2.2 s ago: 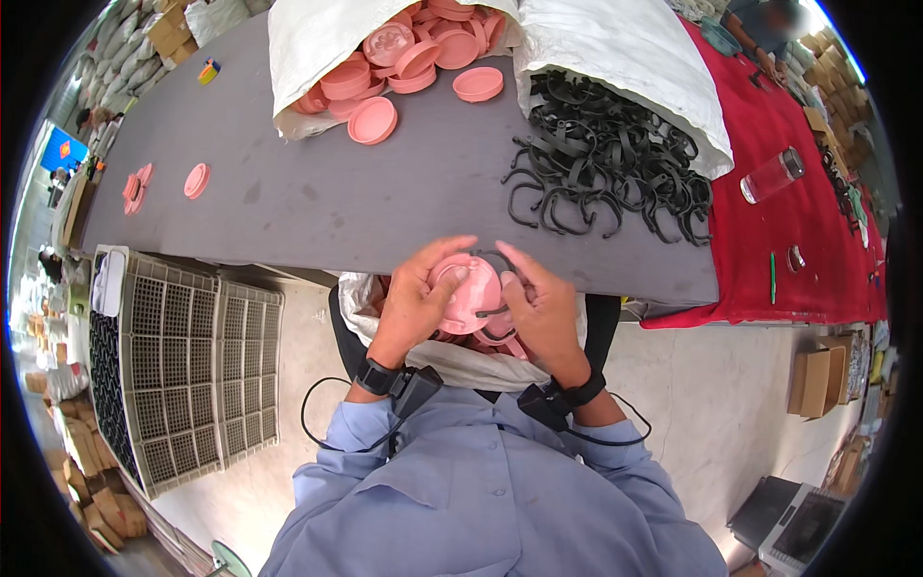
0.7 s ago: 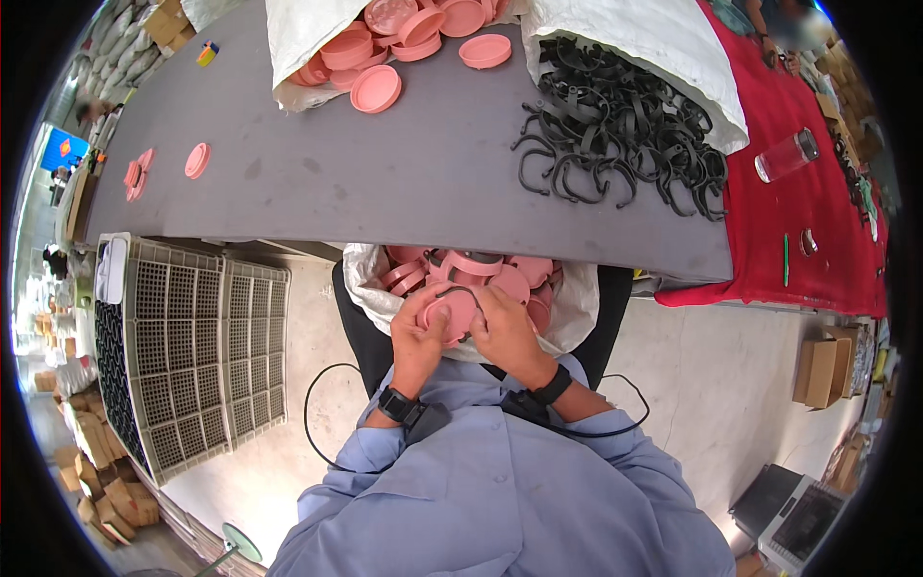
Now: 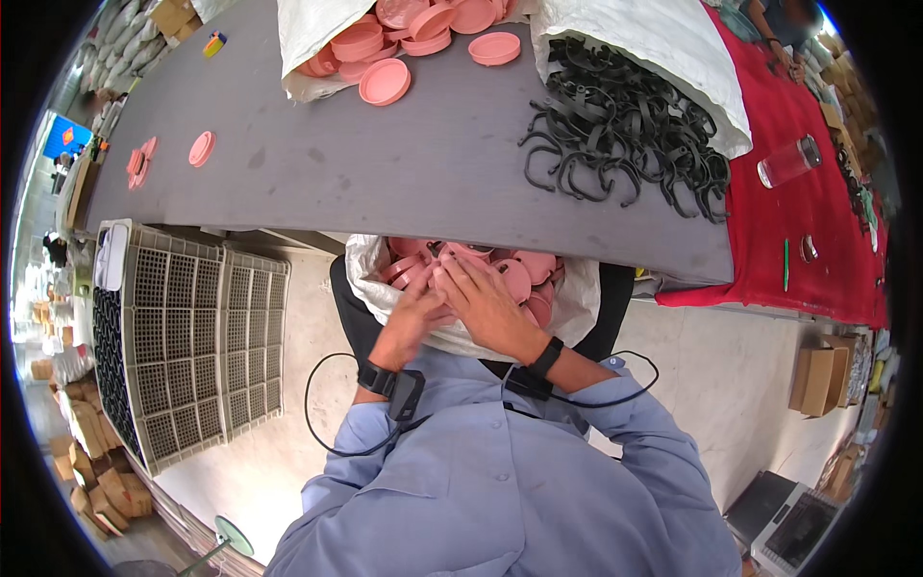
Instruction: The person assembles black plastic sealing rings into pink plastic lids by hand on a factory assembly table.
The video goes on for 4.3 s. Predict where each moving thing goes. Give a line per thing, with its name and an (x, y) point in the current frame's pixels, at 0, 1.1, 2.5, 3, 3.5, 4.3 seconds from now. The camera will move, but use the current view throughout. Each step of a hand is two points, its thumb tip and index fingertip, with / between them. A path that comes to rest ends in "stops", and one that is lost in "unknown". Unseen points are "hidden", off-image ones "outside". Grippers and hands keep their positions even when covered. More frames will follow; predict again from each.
white sack of assembled lids: (473, 291) (429, 290) (469, 300) (474, 305) (462, 299) (468, 296)
left hand: (442, 293)/(442, 267) (308, 269)/(321, 276) (349, 261)/(361, 260) (343, 247)/(358, 245) (329, 248)/(352, 243) (344, 297)/(352, 297)
right hand: (461, 304)/(442, 267) (524, 277)/(516, 271) (603, 287)/(598, 271) (602, 279)/(593, 272) (609, 278)/(598, 272) (595, 300)/(583, 292)

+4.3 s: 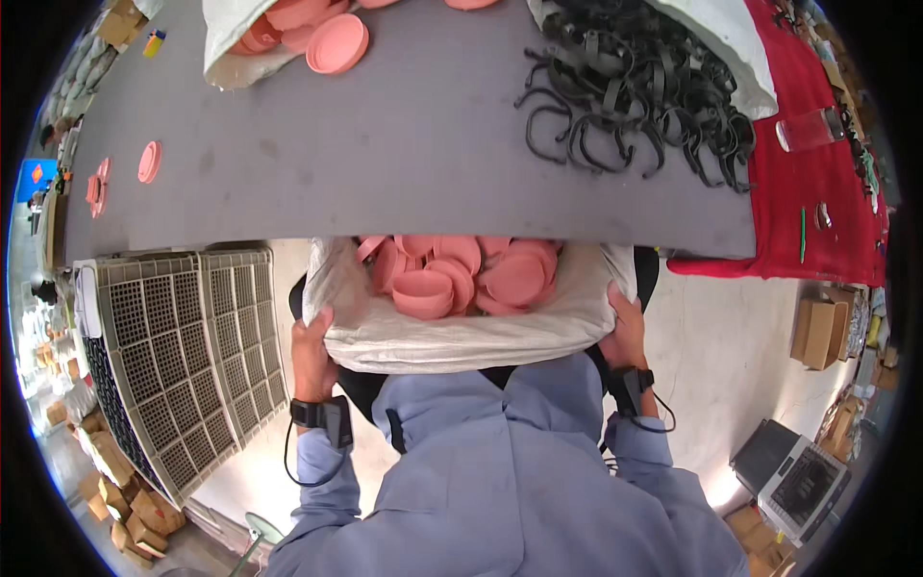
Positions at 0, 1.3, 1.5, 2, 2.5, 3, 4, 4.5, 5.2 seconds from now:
white sack of assembled lids: (469, 300) (448, 285) (471, 284) (452, 287) (459, 294) stops
white sack with red print: (242, 29) (242, 29) (242, 29) (242, 29) (242, 29) outside outside outside outside
heap of pink lids: (288, 22) (288, 22) (288, 22) (288, 22) (288, 22) outside (365, 3) (394, 28) (383, 29)
pink plastic lid: (470, 3) (470, 3) (470, 3) (470, 3) (470, 3) (470, 3) (493, 12) (504, 17) (500, 46)
pink plastic lid: hidden hidden hidden hidden hidden hidden (387, 1) (428, 38) (413, 98)
pink plastic lid: (337, 43) (337, 43) (337, 43) (337, 43) (337, 43) (337, 43) (337, 43) (337, 43) (363, 110)
left hand: (326, 306)/(336, 301) (313, 263)/(314, 249) (333, 236)/(334, 225) (310, 274)/(318, 262) (257, 212)/(253, 199) (236, 62)/(214, 42) (336, 38)/(298, 25) (298, 71)/(281, 68) (404, 147)/(357, 91)
right hand: (609, 281)/(594, 269) (612, 243)/(614, 232) (634, 250)/(632, 238) (615, 231)/(603, 216) (631, 212)/(623, 182) outside outside outside (441, 129)/(437, 65)

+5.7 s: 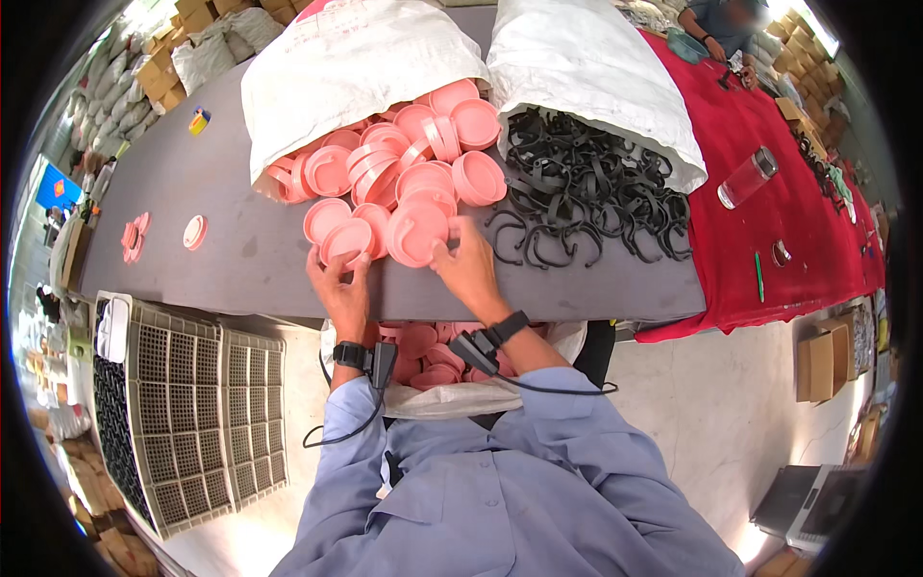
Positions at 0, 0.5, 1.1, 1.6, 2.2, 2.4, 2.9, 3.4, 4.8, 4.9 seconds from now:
pink plastic lid: (417, 232) (393, 306) (430, 279) (389, 291) (403, 300) (416, 306) (433, 336) (428, 348) (414, 352) (415, 350)
black curved plastic ring: hidden hidden (503, 246) (503, 234) (507, 269) (494, 288) (439, 317) (436, 325) stops
pink plastic lid: (346, 242) (360, 248) (324, 267) (362, 237) stops
left hand: (364, 258)/(349, 250) (371, 261)/(361, 264) (303, 287)/(322, 279) (368, 285)/(376, 283) (411, 310)/(392, 294) (421, 322)/(394, 290) (423, 333)/(406, 308) (419, 333)/(411, 315) (402, 324)/(401, 314) (404, 324)/(403, 316)
right hand: (435, 243)/(447, 230) (402, 246)/(405, 238) (430, 257)/(451, 256) (488, 241)/(504, 222) (503, 270)/(507, 254) (485, 287)/(483, 272) (445, 320)/(436, 301) (442, 327)/(430, 306) (442, 369)/(434, 361) (441, 379)/(434, 373)

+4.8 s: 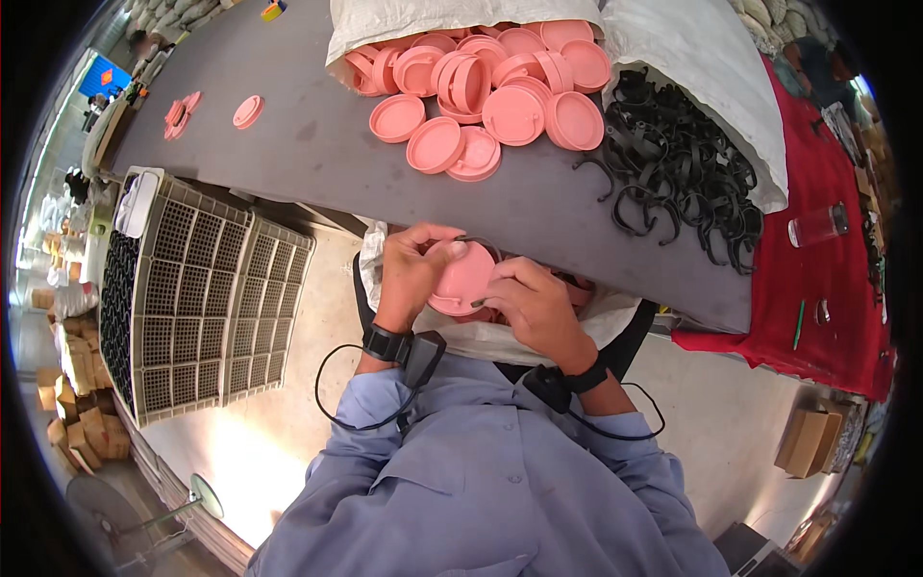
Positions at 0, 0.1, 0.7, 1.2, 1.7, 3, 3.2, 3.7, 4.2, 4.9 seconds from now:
pink plastic lid: (461, 278) (462, 276) (456, 291) (479, 291) (558, 291) hidden hidden hidden hidden hidden
black curved plastic ring: (495, 260) (494, 260) (480, 274) (482, 293) (555, 288) hidden hidden hidden hidden hidden
pink plastic lid: (434, 144) (434, 144) (434, 144) (434, 144) (434, 144) (507, 259) (507, 258) (495, 244) (492, 263) (486, 262)
black curved plastic ring: hidden hidden (619, 217) (619, 217) (619, 217) (529, 223) (528, 227) (531, 230) (525, 228) (519, 250)
left hand: (460, 244)/(461, 233) (461, 245)/(462, 236) (456, 286)/(447, 261) (469, 298)/(474, 260) (486, 257)/(475, 231) (482, 218)/(479, 209) (495, 226)/(495, 217) (489, 235)/(487, 203) (489, 245)/(490, 220) (479, 232)/(483, 225)
right hand: (493, 303)/(489, 292) (489, 313)/(485, 305) (486, 301)/(489, 277) (494, 319)/(497, 292) (560, 318)/(565, 299) (553, 243)/(544, 222) (543, 250)/(535, 237) (554, 247)/(539, 238) (541, 250)/(525, 245) (506, 300)/(505, 292)

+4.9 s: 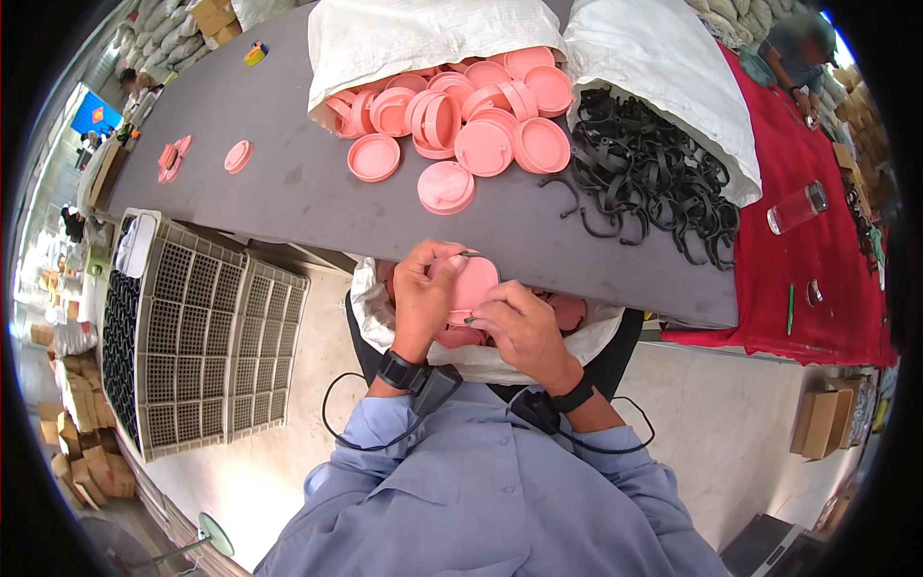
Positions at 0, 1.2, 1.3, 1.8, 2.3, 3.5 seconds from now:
pink plastic lid: (467, 288) (491, 302) (497, 297) hidden hidden hidden
black curved plastic ring: (495, 274) (494, 301) (509, 289) hidden hidden hidden
pink plastic lid: (446, 188) (446, 188) (446, 188) (472, 184) (472, 261) (470, 285)
black curved plastic ring: (591, 231) (591, 231) (591, 231) (625, 233) (510, 246) (491, 263)
pink plastic lid: (483, 147) (483, 147) (483, 147) (512, 141) (513, 209) (513, 209)
left hand: (457, 261)/(461, 253) (447, 286)/(442, 274) (430, 261)/(429, 260) (485, 208)/(455, 158) (480, 253)/(483, 226) (461, 256)/(466, 250)
right hand: (486, 322)/(484, 314) (531, 310)/(521, 285) (579, 267)/(581, 240) (614, 239)/(623, 228) (520, 252)/(515, 236) (486, 311)/(484, 306)

